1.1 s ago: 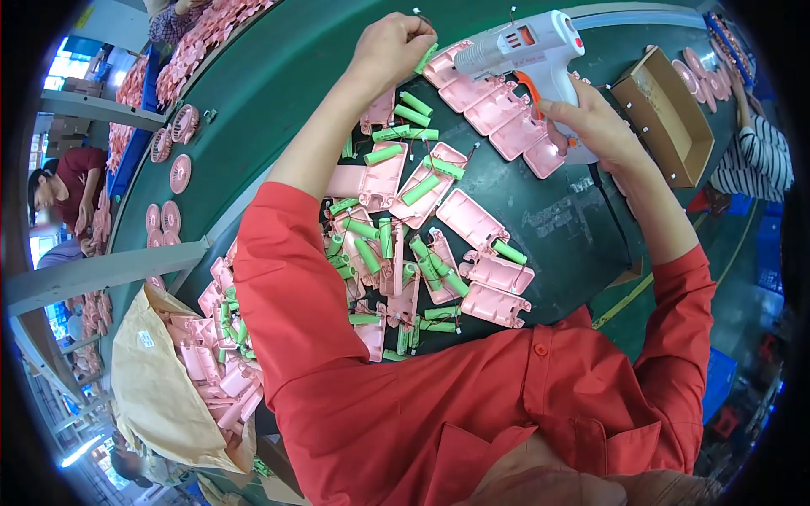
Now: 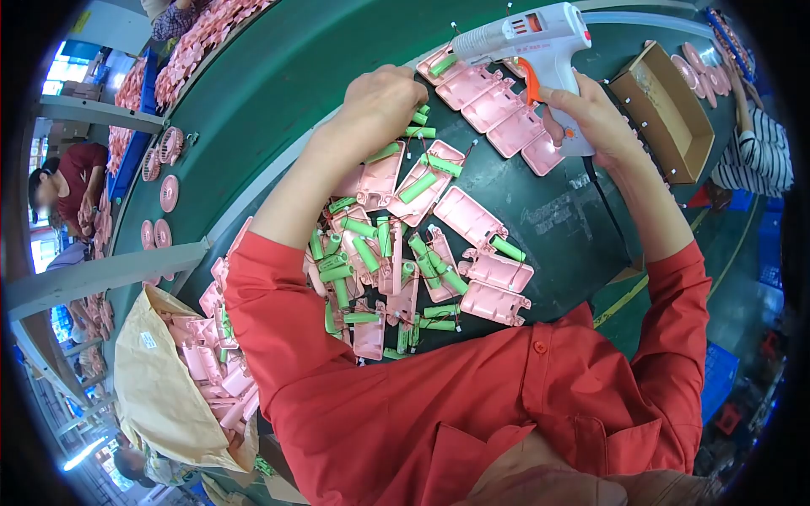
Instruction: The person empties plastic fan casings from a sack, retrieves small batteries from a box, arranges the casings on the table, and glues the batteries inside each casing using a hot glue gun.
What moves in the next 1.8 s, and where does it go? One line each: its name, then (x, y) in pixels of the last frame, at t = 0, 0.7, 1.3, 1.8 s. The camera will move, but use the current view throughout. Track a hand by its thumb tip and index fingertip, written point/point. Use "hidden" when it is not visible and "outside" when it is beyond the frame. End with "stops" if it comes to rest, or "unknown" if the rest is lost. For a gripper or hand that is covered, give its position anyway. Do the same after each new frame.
white hot glue gun: (542, 48) (561, 61) (565, 82) (576, 86)
green battery with wire: (421, 109) (393, 65) (418, 96) hidden
left hand: (411, 103)/(417, 99) (398, 70)/(403, 52) (406, 102)/(400, 93) (426, 98)/(432, 84)
right hand: (544, 93)/(537, 89) (568, 113)/(555, 104) (571, 137)/(564, 135) (582, 134)/(567, 126)

